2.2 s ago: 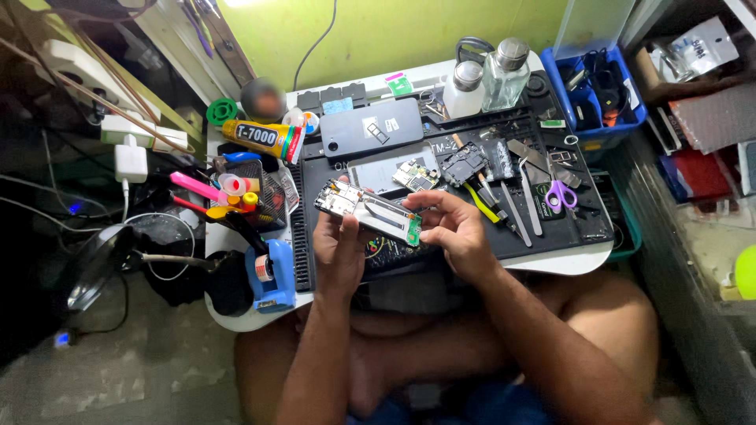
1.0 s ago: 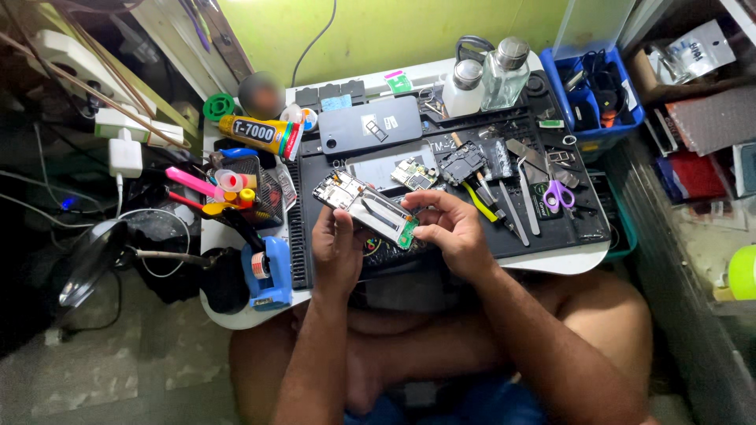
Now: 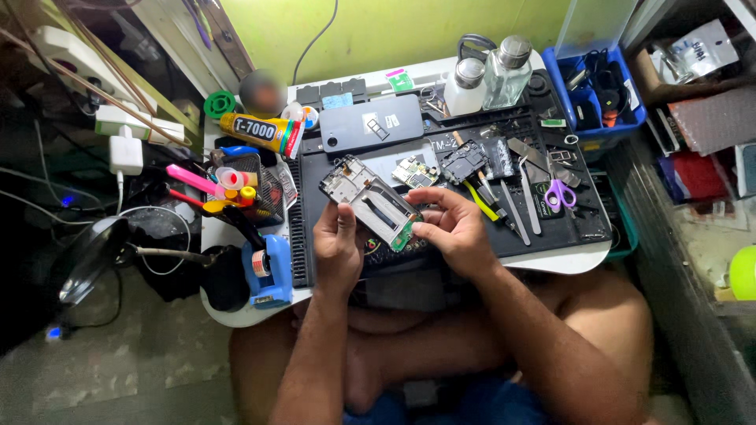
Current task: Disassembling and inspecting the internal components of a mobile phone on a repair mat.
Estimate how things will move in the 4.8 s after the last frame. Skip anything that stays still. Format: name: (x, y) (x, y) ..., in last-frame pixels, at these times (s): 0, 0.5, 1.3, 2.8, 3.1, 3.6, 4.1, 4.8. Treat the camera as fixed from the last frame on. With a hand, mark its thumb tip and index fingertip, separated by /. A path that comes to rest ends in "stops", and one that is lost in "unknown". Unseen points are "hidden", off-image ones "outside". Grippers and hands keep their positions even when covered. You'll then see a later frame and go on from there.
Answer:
open phone chassis with green bottom board: (370, 203) (374, 205) (353, 213) (378, 247) (380, 246) (387, 251) stops
small green phone motherboard: (415, 172) (415, 172) (415, 172) (389, 187) (391, 187) (386, 193) (393, 193) (390, 207)
left hand: (337, 203)/(357, 190) (374, 213)/(364, 188) (344, 206)/(339, 191) (380, 220)/(350, 200) (384, 226)/(354, 200) (363, 210)/(367, 206) (353, 215)/(363, 203) (354, 211)/(368, 196)
right hand: (413, 224)/(409, 195) (408, 234)/(407, 200) (459, 169)/(452, 158) (397, 183)/(396, 181) (397, 183)/(396, 177) (393, 186)/(389, 184) (405, 190)/(403, 187) (399, 196)/(397, 176)

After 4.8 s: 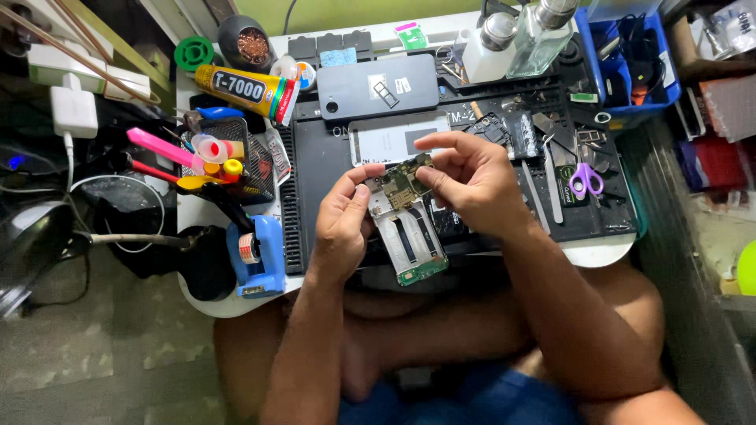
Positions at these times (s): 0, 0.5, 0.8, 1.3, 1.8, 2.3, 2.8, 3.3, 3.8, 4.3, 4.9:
small green phone motherboard: (404, 182) (400, 177) (405, 173) (411, 178) (448, 160) (429, 164) (426, 208) (421, 217) (434, 212) (420, 176) (397, 190)
right hand: (418, 170)/(417, 147) (421, 168)/(423, 153) (427, 168)/(424, 158) (421, 181)/(426, 139) (464, 151)/(457, 132) (436, 172)/(431, 145) (433, 189)/(417, 182) (427, 193)/(403, 178) (430, 194)/(403, 178) (440, 173)/(437, 152) (415, 183)/(414, 163)

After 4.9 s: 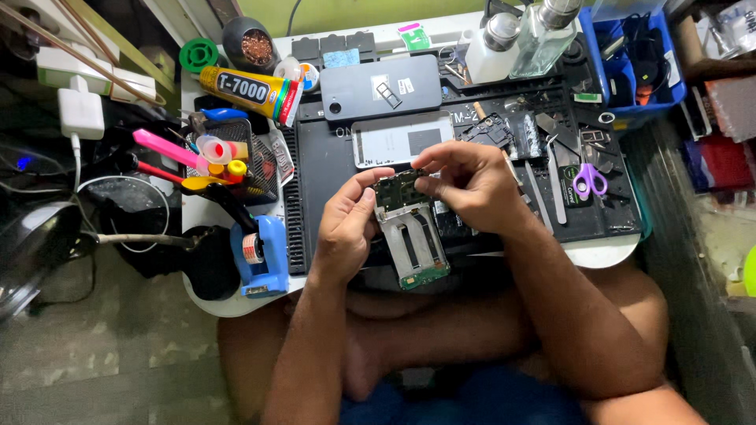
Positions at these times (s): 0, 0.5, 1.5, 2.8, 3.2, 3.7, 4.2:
right hand: (417, 183)/(417, 163) (413, 190)/(413, 172) (407, 185)/(407, 172) stops

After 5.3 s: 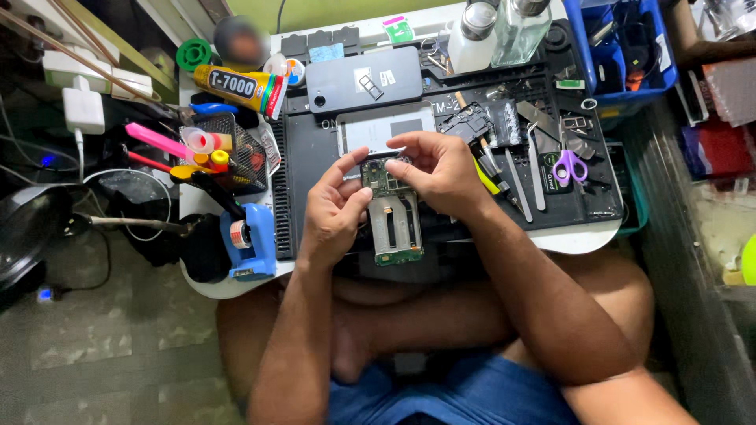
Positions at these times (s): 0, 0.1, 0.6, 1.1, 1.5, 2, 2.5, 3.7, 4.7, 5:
small green phone motherboard: (387, 177) (387, 177) (387, 184) (390, 194) (387, 184) (388, 186) (380, 180) (386, 175) stops
left hand: (367, 191)/(365, 152) (366, 192)/(366, 153) (367, 183)/(372, 155) (379, 183)/(384, 160) (368, 182)/(372, 161) (367, 180)/(376, 166) (372, 183)/(363, 152) (352, 183)/(358, 155) (370, 183)/(366, 163) (368, 182)/(366, 162)
right hand: (389, 164)/(389, 144) (388, 169)/(387, 153) (388, 171)/(383, 165) (379, 173)/(381, 169) (386, 173)/(384, 160) (385, 177)/(381, 161) (391, 163)/(385, 152) stops

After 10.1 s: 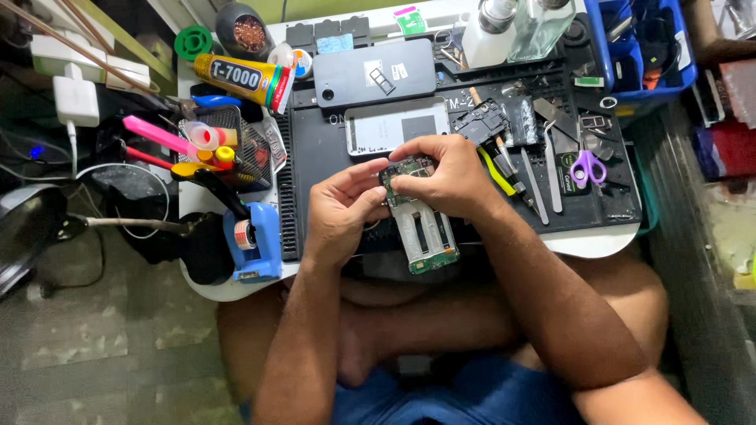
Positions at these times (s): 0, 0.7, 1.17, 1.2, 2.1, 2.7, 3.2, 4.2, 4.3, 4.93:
open phone chassis with green bottom board: (419, 215) (419, 216) (419, 215) (419, 215) (419, 215) (419, 214) (420, 214) (419, 212) (417, 212) (392, 228)
right hand: (393, 185)/(396, 160) (399, 182)/(394, 160) (403, 182)/(396, 158) (403, 182)/(396, 158) (403, 182)/(396, 157) (402, 183)/(397, 158) (404, 184)/(399, 159) (405, 187)/(398, 155) (407, 186)/(400, 150) (412, 172)/(407, 163)

